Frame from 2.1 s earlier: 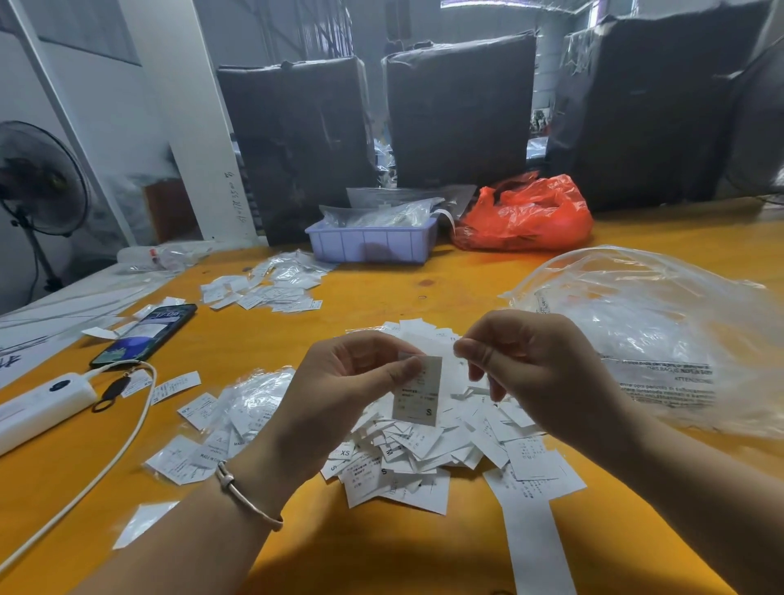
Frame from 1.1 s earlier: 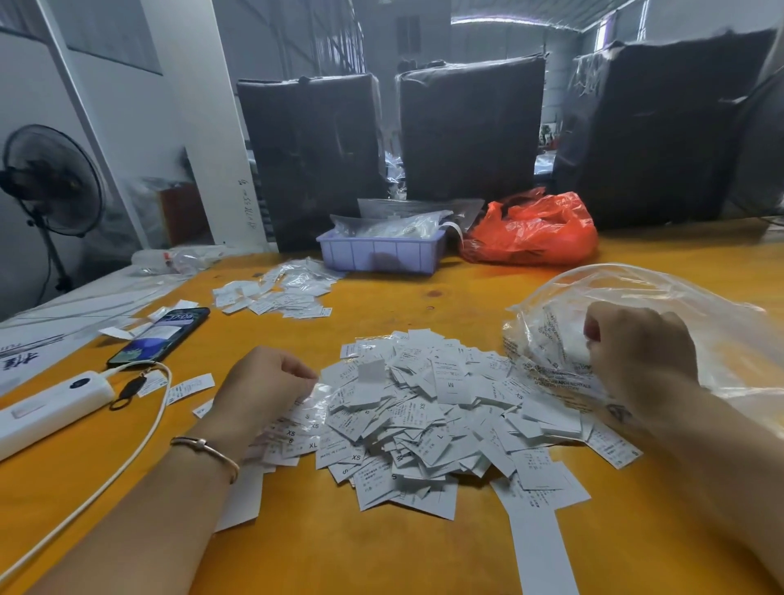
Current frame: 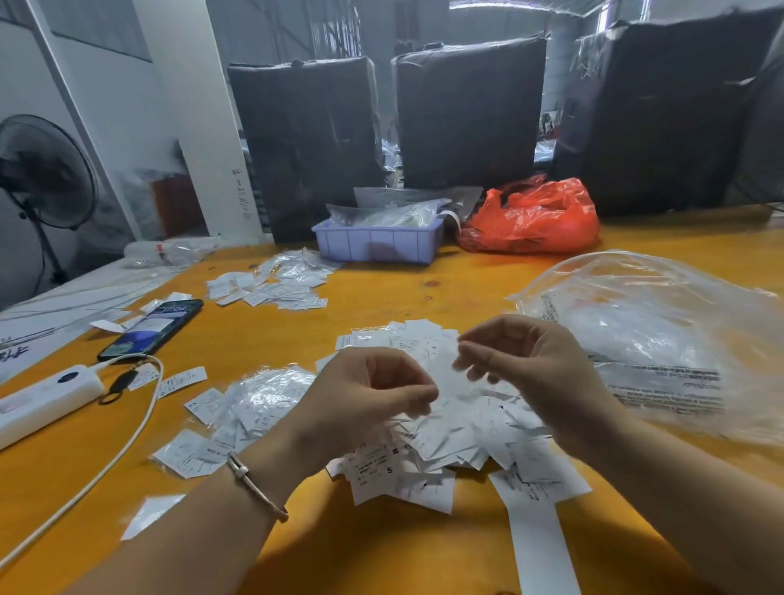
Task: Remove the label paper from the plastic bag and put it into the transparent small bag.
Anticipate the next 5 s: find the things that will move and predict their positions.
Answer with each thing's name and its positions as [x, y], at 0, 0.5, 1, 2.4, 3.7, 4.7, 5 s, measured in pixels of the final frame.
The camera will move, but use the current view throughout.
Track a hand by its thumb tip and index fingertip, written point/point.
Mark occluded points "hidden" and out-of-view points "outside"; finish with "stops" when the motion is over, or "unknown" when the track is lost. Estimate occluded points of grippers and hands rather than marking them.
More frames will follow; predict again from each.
small transparent bag: [443, 372] [394, 344] [402, 347] [429, 364] [416, 352] [416, 380] [416, 381]
white paper label: hidden hidden hidden [493, 312] [471, 341] [415, 381] [415, 382]
left hand: [431, 393]/[431, 394] [392, 340]/[386, 353] [410, 368]/[408, 344] [419, 360]/[424, 366] [418, 352]/[422, 346] [431, 372]/[437, 362] [434, 371]/[435, 369]
right hand: [459, 353]/[461, 345] [441, 394]/[435, 347] [461, 376]/[459, 381] [494, 324]/[489, 297] [476, 348]/[468, 316] [452, 366]/[440, 348] [440, 378]/[437, 348]

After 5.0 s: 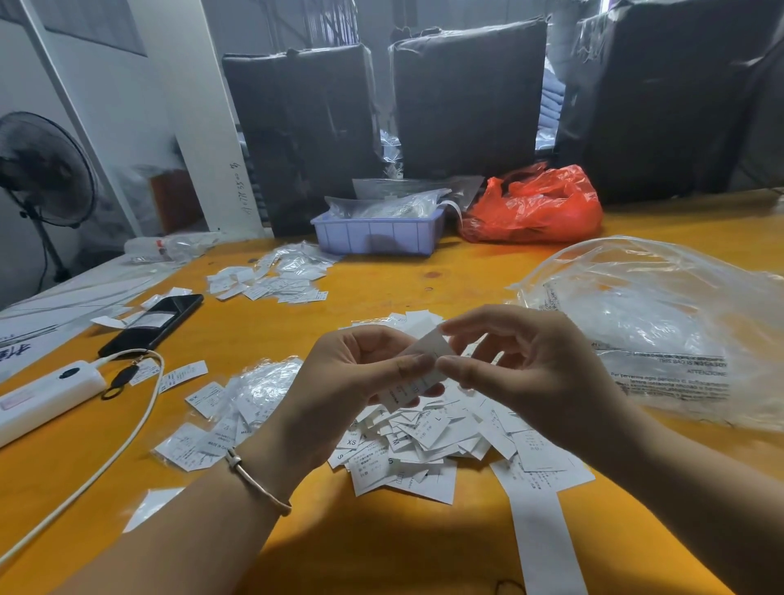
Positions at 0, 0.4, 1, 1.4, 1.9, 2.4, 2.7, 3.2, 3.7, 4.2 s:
small transparent bag: [414, 371] [419, 391] [294, 399] [294, 399] hidden hidden hidden hidden hidden hidden
white paper label: [413, 372] [419, 394] [290, 404] [291, 403] hidden hidden hidden hidden hidden hidden
small transparent bag: hidden hidden hidden hidden [519, 283] [436, 360] [437, 366] [443, 364] [445, 372] [410, 334]
left hand: [432, 360]/[433, 358] [426, 354]/[427, 341] [301, 367]/[302, 365] [303, 355]/[307, 350] [403, 347]/[400, 328] [421, 363]/[419, 369] [429, 381]/[431, 375] [437, 371]/[435, 375] [437, 372]/[433, 399] [425, 350]/[418, 354]
right hand: [439, 367]/[435, 337] [444, 366]/[445, 382] [578, 315]/[584, 297] [607, 314]/[600, 321] [533, 279]/[538, 282] [450, 357]/[458, 351] [461, 364]/[450, 329] [449, 368]/[452, 319] [465, 378]/[442, 338] [459, 362]/[455, 332]

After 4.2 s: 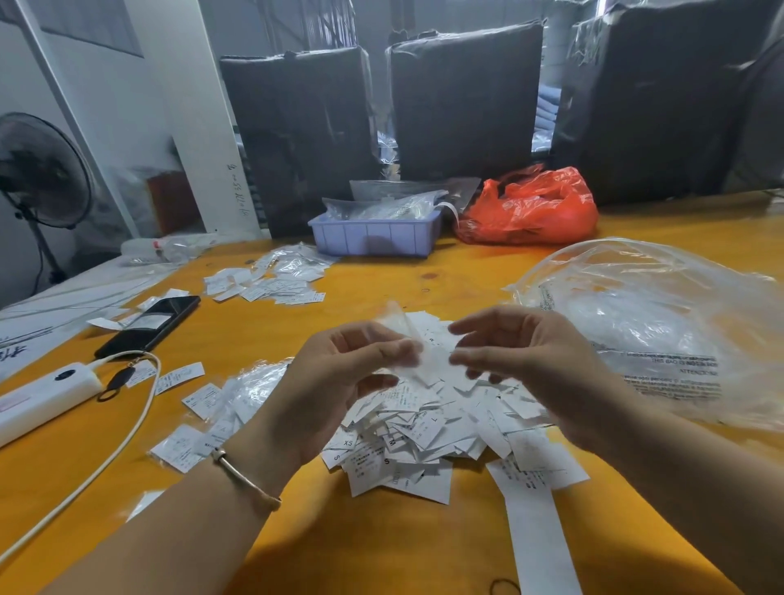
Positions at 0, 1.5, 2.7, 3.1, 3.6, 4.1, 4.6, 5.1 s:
small transparent bag: [407, 335] [417, 348] [423, 351] [424, 361] [419, 353] [416, 353] [422, 361] [432, 373]
white paper label: hidden hidden hidden [474, 318] [480, 324] [464, 335] [464, 348] [438, 371]
left hand: [422, 351]/[414, 355] [403, 347]/[416, 344] [409, 351]/[415, 361] [411, 353]/[419, 356] [416, 366]/[416, 360] [427, 380]/[422, 360] [425, 371]/[426, 363] [437, 382]/[438, 378]
right hand: [455, 363]/[451, 333] [455, 371]/[439, 348] [454, 364]/[445, 355] [486, 314]/[487, 315] [488, 322]/[483, 313] [468, 327]/[463, 322] [468, 338]/[466, 341] [448, 359]/[445, 338]

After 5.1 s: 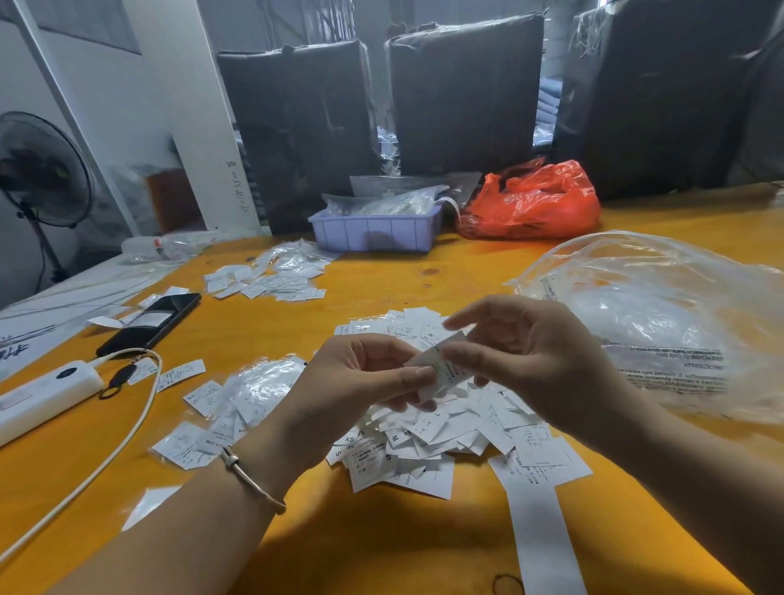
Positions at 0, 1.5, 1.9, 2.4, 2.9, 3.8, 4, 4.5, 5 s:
small transparent bag: [432, 368] [438, 384] [425, 386] hidden hidden hidden hidden hidden hidden
white paper label: [439, 366] [441, 386] [424, 388] hidden hidden hidden hidden hidden hidden
small transparent bag: hidden hidden hidden hidden hidden hidden [563, 258] [439, 344] [403, 339]
left hand: [438, 377]/[438, 372] [424, 373]/[424, 374] [427, 373]/[422, 373] [287, 369]/[280, 359] [409, 337]/[432, 359] [390, 356]/[400, 357] [398, 353]/[404, 348] [442, 374]/[442, 325] [417, 363]/[399, 373]
right hand: [448, 353]/[446, 333] [429, 386]/[433, 362] [434, 382]/[439, 355] [444, 363]/[442, 348] [575, 310]/[573, 296] [596, 287]/[589, 276] [549, 281]/[569, 255] [452, 364]/[448, 332] [612, 281]/[594, 281]

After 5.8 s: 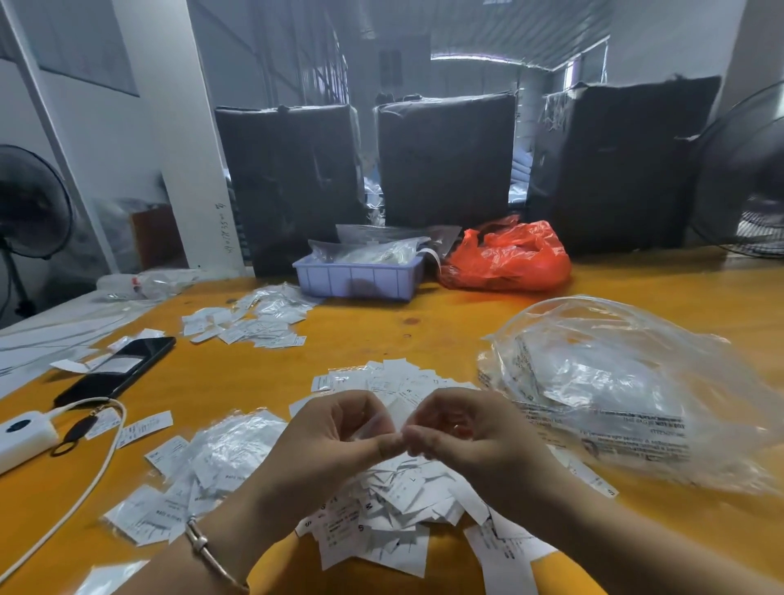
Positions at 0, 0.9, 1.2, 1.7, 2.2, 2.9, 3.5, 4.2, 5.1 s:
small transparent bag: [394, 427] [355, 396] [361, 388] [364, 393] [358, 390] [364, 393] [359, 389] [370, 399] [379, 406]
white paper label: hidden hidden hidden hidden hidden [416, 414] [450, 400] [436, 382] [442, 403]
left hand: [417, 439]/[384, 451] [363, 384]/[352, 414] [370, 398]/[366, 409] [372, 400]/[366, 410] [370, 397]/[365, 412] [365, 400]/[370, 407] [366, 398]/[364, 398] [375, 407]/[378, 385] [382, 417]/[382, 396]
right hand: [401, 430]/[404, 442] [389, 484]/[387, 434] [397, 451]/[387, 436] [389, 460]/[389, 459] [418, 439]/[418, 436] [429, 397]/[432, 402] [455, 410]/[447, 403] [437, 398]/[433, 385] [445, 418]/[427, 402]

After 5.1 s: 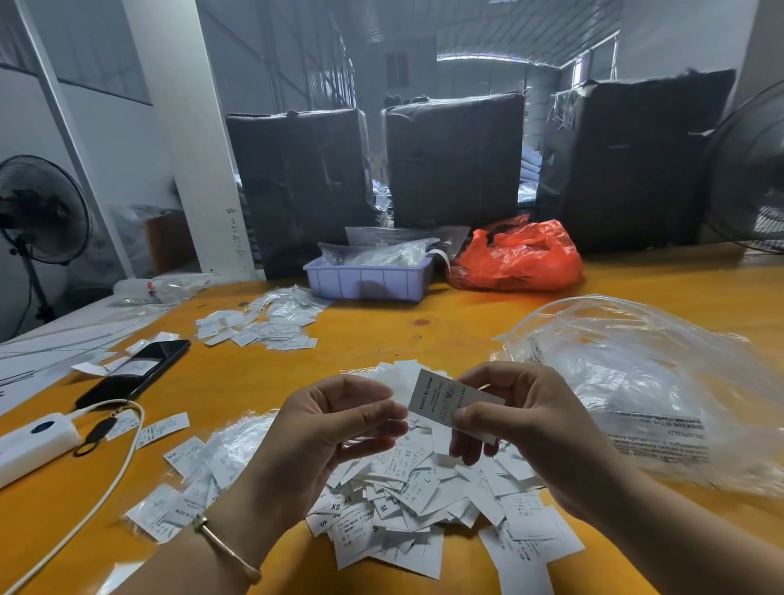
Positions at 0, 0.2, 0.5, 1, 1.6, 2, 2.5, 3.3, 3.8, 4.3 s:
small transparent bag: [392, 407] [393, 409] [397, 419] [400, 421] [396, 402] [397, 404] [391, 412] [418, 435] [406, 422] [406, 423]
white paper label: [456, 405] [454, 409] [451, 430] [450, 422] [459, 403] [462, 395] [445, 422] [463, 404] [477, 365] [463, 402]
left hand: [395, 418]/[395, 398] [400, 423]/[397, 402] [415, 438]/[405, 414] [414, 440]/[407, 413] [404, 421]/[398, 396] [415, 424]/[400, 391] [406, 418]/[400, 399] [425, 440]/[413, 438] [405, 417]/[408, 415] [410, 426]/[411, 413]
right hand: [459, 419]/[441, 404] [457, 425]/[441, 408] [455, 440]/[437, 429] [433, 414]/[436, 427] [448, 394]/[445, 409] [452, 387]/[451, 402] [436, 409]/[435, 426] [431, 421]/[439, 437] [467, 381]/[468, 335] [456, 408]/[463, 428]

